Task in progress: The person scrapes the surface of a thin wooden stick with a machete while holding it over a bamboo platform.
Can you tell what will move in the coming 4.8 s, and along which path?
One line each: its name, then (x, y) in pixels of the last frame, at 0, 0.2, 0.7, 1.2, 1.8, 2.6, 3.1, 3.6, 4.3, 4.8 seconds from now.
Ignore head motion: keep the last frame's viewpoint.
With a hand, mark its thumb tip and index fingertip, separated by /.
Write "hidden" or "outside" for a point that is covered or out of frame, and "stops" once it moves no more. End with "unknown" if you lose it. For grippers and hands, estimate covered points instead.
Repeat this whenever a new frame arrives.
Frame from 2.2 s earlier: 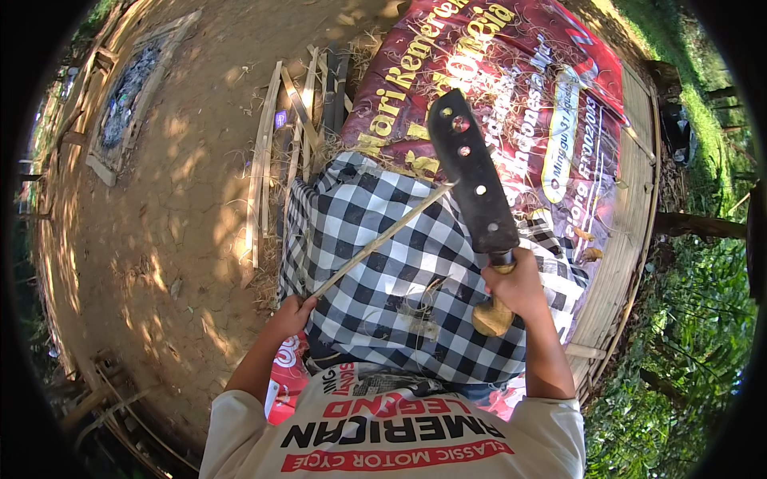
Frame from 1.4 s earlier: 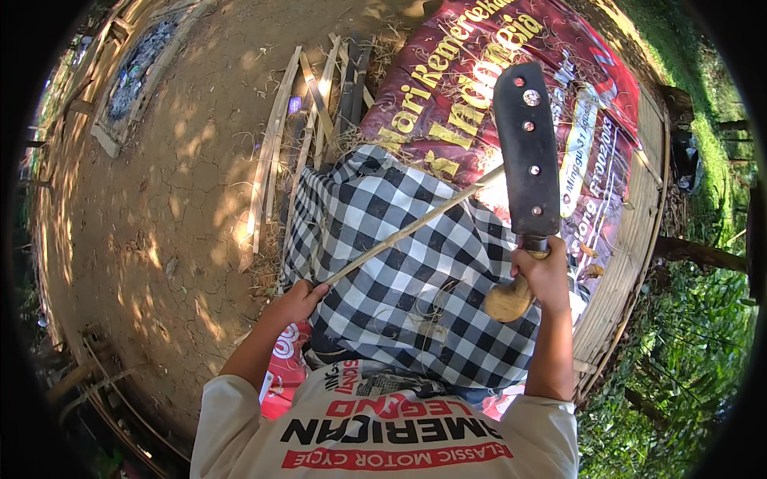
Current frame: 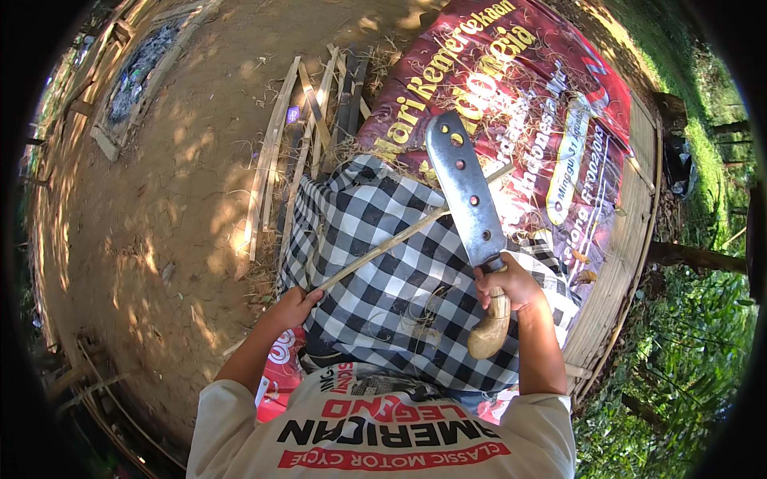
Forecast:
machete with perforated blade and wooden handle: (477, 222) (488, 201) (473, 225) (463, 222) (454, 221) (455, 224) (443, 220) (477, 206) (498, 203) (459, 228)
right hand: (480, 285)/(482, 271) (482, 268)/(486, 260) (478, 289)/(477, 277) (468, 283)/(471, 276) (464, 281)/(467, 276) (461, 284)/(463, 274) (458, 280)/(461, 269) (467, 268)/(471, 260) (480, 270)/(484, 259) (459, 301)/(460, 283)

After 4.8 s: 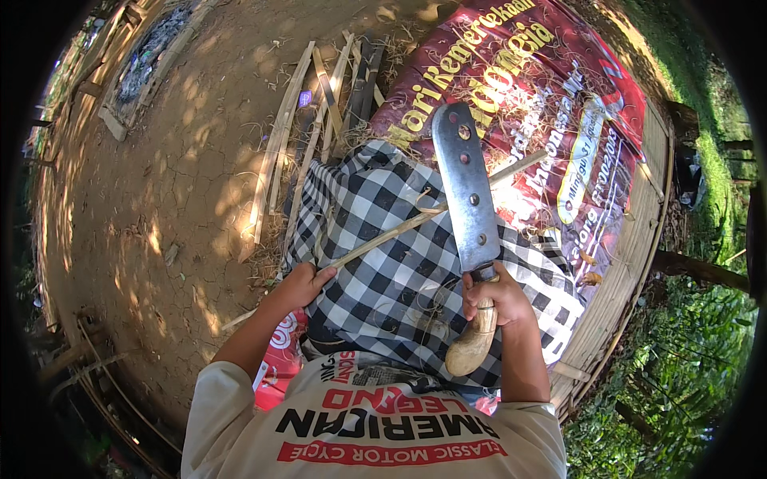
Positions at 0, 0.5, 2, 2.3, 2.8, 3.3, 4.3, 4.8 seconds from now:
machete with perforated blade and wooden handle: (473, 222) (472, 225) (508, 220) (445, 249) (441, 243) (469, 221) (519, 243) (541, 236)
thin wooden stick: (404, 226) (401, 233) (401, 231) (397, 230) (395, 233) (399, 228) (378, 221) (385, 187)
left hand: (336, 270)/(314, 287) (336, 273)/(313, 288) (338, 271)/(314, 285) (334, 270)/(316, 284) (334, 272)/(314, 286) (335, 269)/(314, 286) (321, 265)/(311, 276) (326, 251)/(310, 287)
right hand: (469, 296)/(470, 278) (473, 293)/(476, 280) (487, 284)/(492, 274) (452, 318)/(449, 298) (457, 299)/(460, 296) (465, 290)/(468, 283) (496, 306)/(500, 301) (527, 319)/(540, 305)

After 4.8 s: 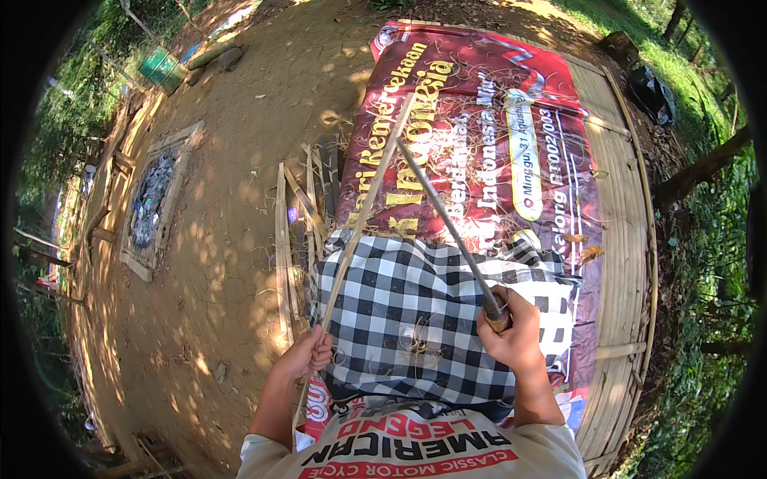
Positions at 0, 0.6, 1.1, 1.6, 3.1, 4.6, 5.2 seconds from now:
machete with perforated blade and wooden handle: (460, 243) (385, 272) (421, 247) (423, 243) (446, 219) stops
thin wooden stick: (345, 261) (353, 300) (332, 286) (296, 268) (362, 313) (366, 309) (371, 311)
left hand: (317, 321)/(313, 351) (335, 351)/(327, 367) (318, 366)/(314, 372) (270, 338)/(273, 354) (343, 342)/(332, 362) (348, 340)/(340, 355) (350, 342)/(339, 359)
right hand: (484, 318)/(491, 300) (427, 296)/(428, 268) (460, 282)/(466, 254) (465, 284)/(474, 258) (479, 235)/(484, 227) (481, 263)/(486, 252) (449, 265)/(454, 256)

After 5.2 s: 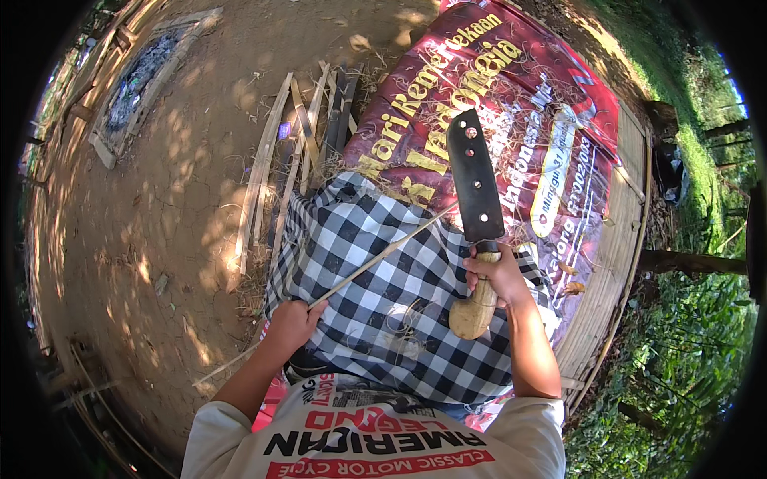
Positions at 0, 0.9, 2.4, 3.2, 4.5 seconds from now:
machete with perforated blade and wooden handle: (481, 216) (488, 227) (447, 273) (497, 253) (481, 244)
left hand: (325, 305)/(306, 318) (325, 303)/(305, 317) (319, 309)/(304, 319) (303, 309)/(294, 312) (303, 311)/(293, 312)
right hand: (468, 260)/(475, 252) (484, 285)/(484, 274) (441, 335)/(443, 319) (471, 297)/(476, 291) (456, 289)/(463, 290)

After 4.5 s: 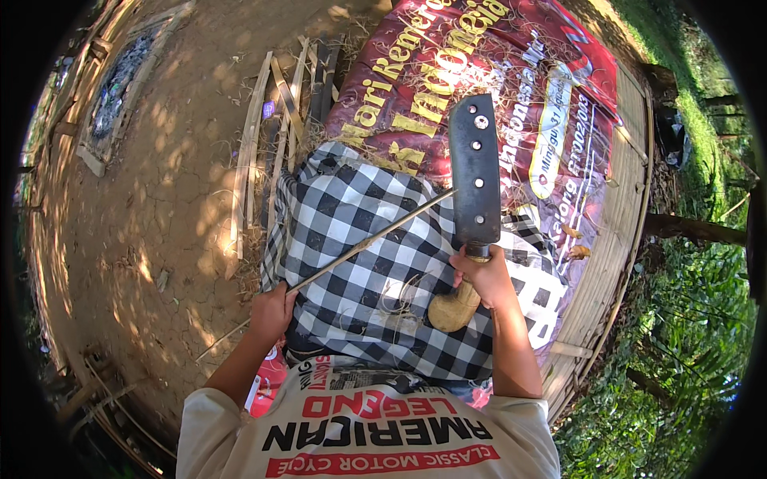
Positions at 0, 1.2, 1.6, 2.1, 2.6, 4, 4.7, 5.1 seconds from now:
machete with perforated blade and wooden handle: (477, 208) (483, 202) (453, 218) (455, 215) (458, 212) (401, 249) (408, 255) (422, 246)
right hand: (453, 258)/(461, 258) (459, 260)/(467, 255) (443, 275)/(448, 269) (437, 271)/(445, 265) (447, 272)/(452, 266) (413, 304)/(417, 292) (410, 315)/(411, 296) (417, 308)/(420, 291)

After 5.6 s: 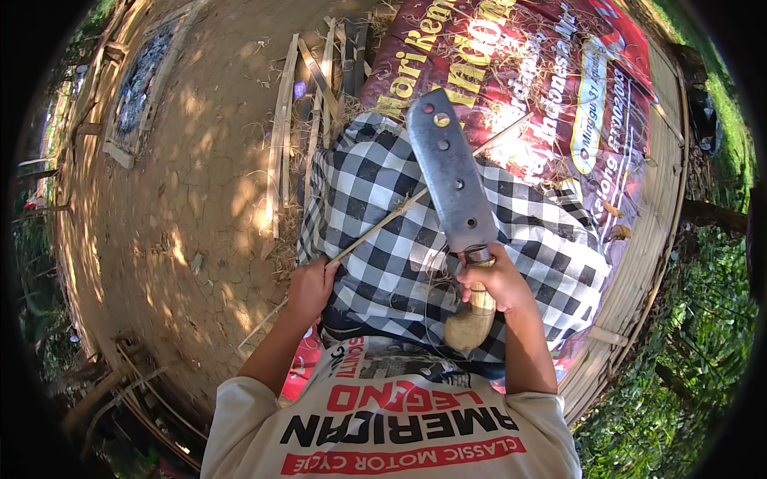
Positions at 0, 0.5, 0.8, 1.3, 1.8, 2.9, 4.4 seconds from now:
machete with perforated blade and wooden handle: (465, 212) (534, 187) (424, 184) (448, 187) (511, 158) (527, 124) (612, 221)
thin wooden stick: (379, 226) (385, 227) (381, 218) (373, 219) (381, 211) (384, 208) (393, 213)
left hand: (335, 262)/(327, 269) (334, 266)/(324, 275) (330, 263)/(323, 272) (331, 259)/(325, 271) (342, 248)/(330, 263) (346, 244)/(333, 257) (336, 254)/(319, 264)
right hand: (462, 278)/(465, 261) (513, 250)/(518, 241) (477, 236)/(480, 209) (496, 207)/(504, 187) (552, 191)/(560, 171) (553, 172)/(560, 162) (580, 289)/(587, 290)

